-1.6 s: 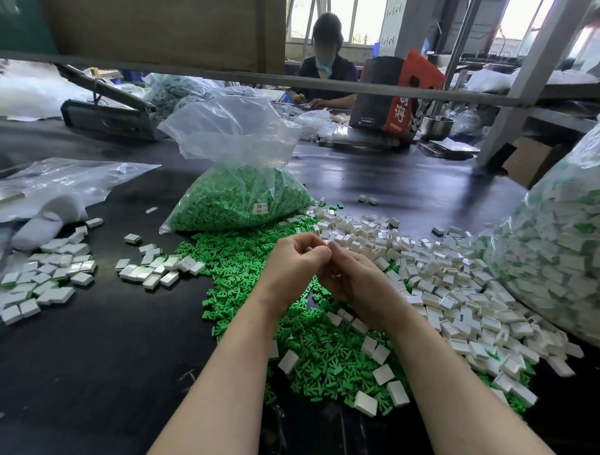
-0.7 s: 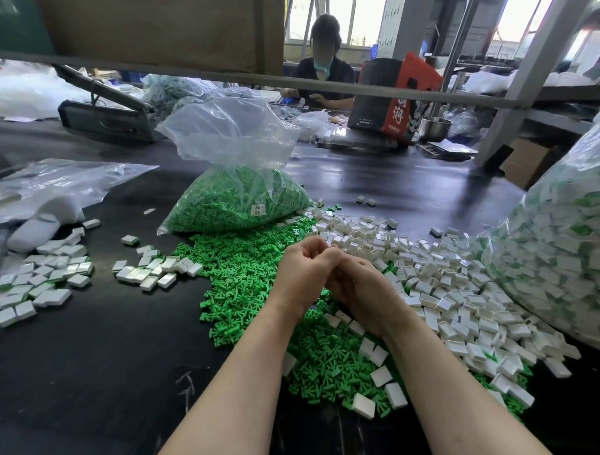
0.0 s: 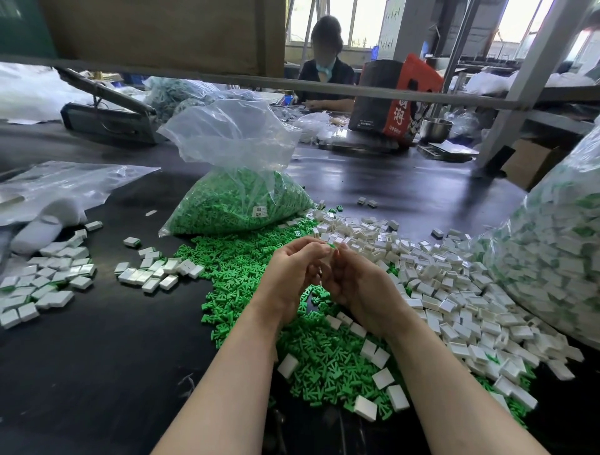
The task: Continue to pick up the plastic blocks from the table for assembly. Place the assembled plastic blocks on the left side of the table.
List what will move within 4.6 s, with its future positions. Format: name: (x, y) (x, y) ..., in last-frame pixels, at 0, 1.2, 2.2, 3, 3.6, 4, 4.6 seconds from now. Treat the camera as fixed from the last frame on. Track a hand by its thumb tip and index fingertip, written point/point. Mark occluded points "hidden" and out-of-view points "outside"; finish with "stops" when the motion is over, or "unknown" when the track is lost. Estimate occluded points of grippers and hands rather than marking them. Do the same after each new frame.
white block with green insert: (331, 251) hidden (203, 282) stops
white plastic block: hidden hidden (327, 261) (313, 248) (318, 243) (328, 244) (328, 246)
left hand: (329, 251)/(331, 251) (199, 257)/(192, 247) (330, 257)/(326, 260) (314, 244)/(315, 247) (318, 243)/(318, 240) (328, 245)/(330, 243) (326, 246)/(327, 246)
right hand: (335, 245)/(323, 266) (347, 264)/(349, 265) (327, 261)/(330, 253) (316, 286)/(317, 284) (336, 245)/(336, 242) (339, 235)/(339, 234) (338, 237)/(338, 240)

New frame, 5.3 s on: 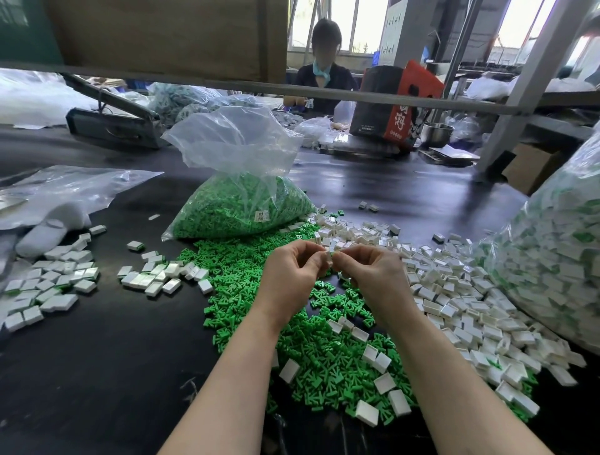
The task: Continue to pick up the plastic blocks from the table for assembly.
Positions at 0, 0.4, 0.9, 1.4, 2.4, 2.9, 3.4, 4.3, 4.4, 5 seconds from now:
white plastic block: (328, 256) (328, 270) (327, 273) (328, 271) (334, 259) (336, 263) hidden hidden hidden hidden
small green plastic clip: (331, 253) (330, 268) (329, 272) (331, 268) (336, 255) (339, 259) hidden hidden hidden hidden
left hand: (324, 256)/(330, 256) (323, 269)/(329, 272) (322, 270)/(327, 266) (321, 269)/(324, 261) (327, 258)/(331, 249) (332, 262)/(338, 263) (331, 264)/(337, 273) stops
right hand: (333, 255)/(332, 258) (331, 271)/(333, 273) (329, 275)/(331, 278) (331, 275)/(331, 276) (340, 246)/(321, 269) (340, 249)/(312, 269) (330, 254)/(306, 276) (329, 256)/(304, 269) (329, 255)/(305, 268) (330, 253)/(307, 279)

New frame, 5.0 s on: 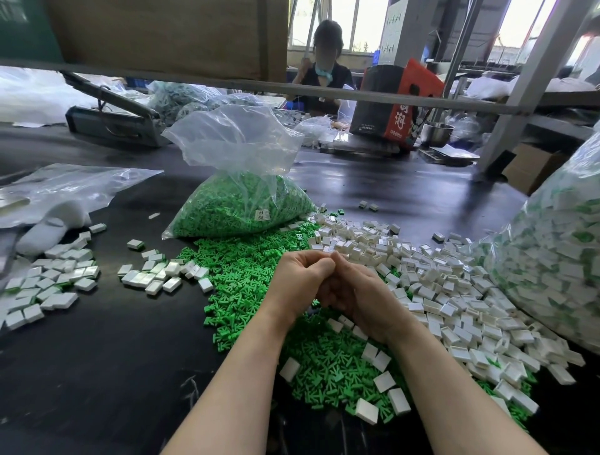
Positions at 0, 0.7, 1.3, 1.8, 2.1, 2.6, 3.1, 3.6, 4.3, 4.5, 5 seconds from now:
left hand: (330, 265)/(342, 272) (332, 262)/(349, 261) (336, 263)/(353, 264) (333, 263)/(349, 264) (330, 262)/(343, 268) (329, 268)/(337, 271) (334, 266)/(342, 272) (334, 267)/(338, 275) (338, 266)/(347, 265) (334, 268)/(350, 262) (335, 262)/(352, 264)
right hand: (330, 252)/(306, 278) (331, 255)/(307, 265) (343, 244)/(320, 274) (342, 254)/(321, 273) (337, 254)/(311, 266) (329, 255)/(305, 269) (333, 256)/(309, 267) (333, 260)/(306, 265) (346, 240)/(316, 265) (337, 250)/(319, 265) (342, 248)/(315, 265)

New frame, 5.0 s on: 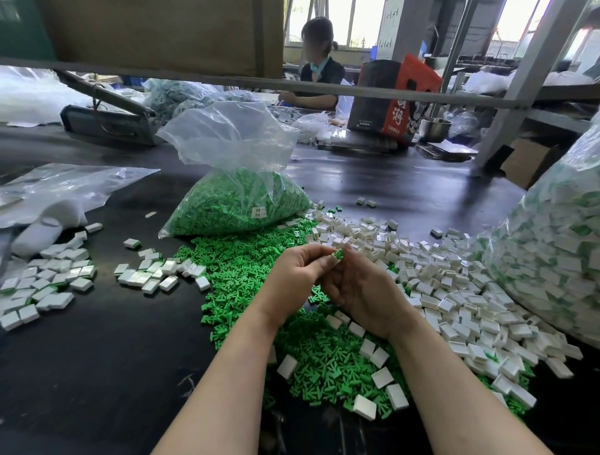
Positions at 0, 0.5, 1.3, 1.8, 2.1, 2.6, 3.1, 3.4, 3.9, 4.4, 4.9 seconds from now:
white plastic block: (337, 258) hidden hidden hidden (335, 257) (336, 257) hidden hidden hidden (334, 255) (228, 240)
small green plastic clip: (339, 254) hidden hidden hidden (335, 253) (337, 251) hidden hidden hidden (335, 248) (229, 236)
left hand: (333, 259)/(349, 261) (329, 259)/(335, 271) (339, 257)/(342, 267) (331, 261)/(337, 267) (331, 254)/(340, 260) (334, 257)/(346, 258) (327, 257)/(336, 267) (335, 254)/(338, 265) (342, 260)/(342, 271) (331, 254)/(342, 253) (232, 237)/(227, 236)
right hand: (339, 244)/(312, 262) (330, 246)/(307, 264) (335, 253)/(308, 259) (333, 255)/(307, 256) (342, 240)/(311, 264) (340, 243)/(312, 259) (330, 249)/(311, 263) (324, 253)/(307, 265) (331, 255)/(308, 257) (340, 245)/(316, 260) (330, 254)/(325, 265)

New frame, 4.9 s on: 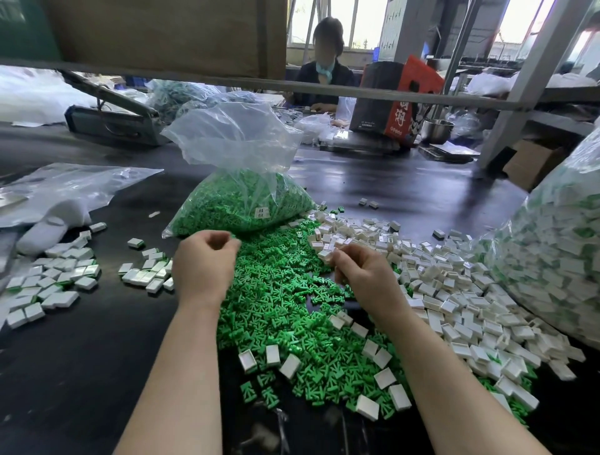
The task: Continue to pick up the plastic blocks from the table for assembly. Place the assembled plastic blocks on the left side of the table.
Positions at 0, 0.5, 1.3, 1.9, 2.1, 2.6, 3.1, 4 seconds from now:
white plastic block: (232, 240) (213, 254) (183, 277) stops
white plastic block: hidden hidden hidden (317, 256) (306, 245) (313, 237) (310, 238) (321, 245)
left hand: (236, 237)/(231, 236) (189, 269)/(181, 263) (313, 263)/(316, 259) (311, 252)/(316, 251) (304, 243)/(303, 241) (316, 243)/(315, 232) (314, 241)/(313, 236) (323, 245)/(321, 244)
right hand: (333, 254)/(327, 266) (353, 263)/(351, 259) (326, 271)/(338, 260) (317, 265)/(318, 255) (304, 296)/(304, 280) (318, 282)/(315, 280) (312, 282)/(312, 280) (335, 245)/(333, 240)

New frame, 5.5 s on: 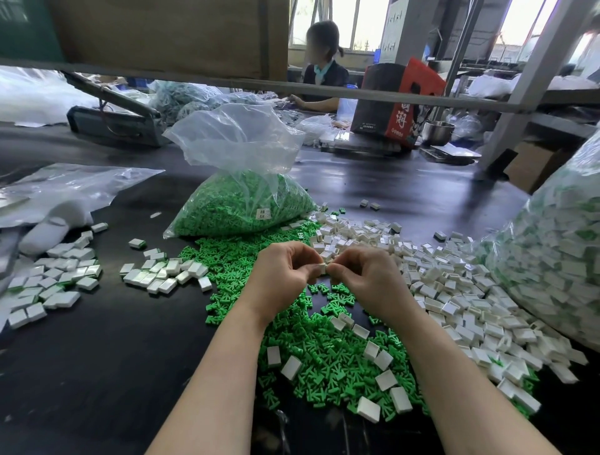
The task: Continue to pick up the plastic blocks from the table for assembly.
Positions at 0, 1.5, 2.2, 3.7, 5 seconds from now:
white plastic block: (323, 267) (339, 251) hidden hidden (334, 256)
small green plastic clip: (326, 265) (342, 248) hidden hidden (335, 252)
left hand: (319, 267)/(322, 266) (338, 251)/(341, 246) (337, 255)/(337, 254) (333, 258)/(333, 265) (330, 257)/(334, 259)
right hand: (325, 270)/(328, 276) (348, 235)/(321, 252) (337, 243)/(307, 249) (333, 248)/(310, 265) (340, 245)/(312, 259)

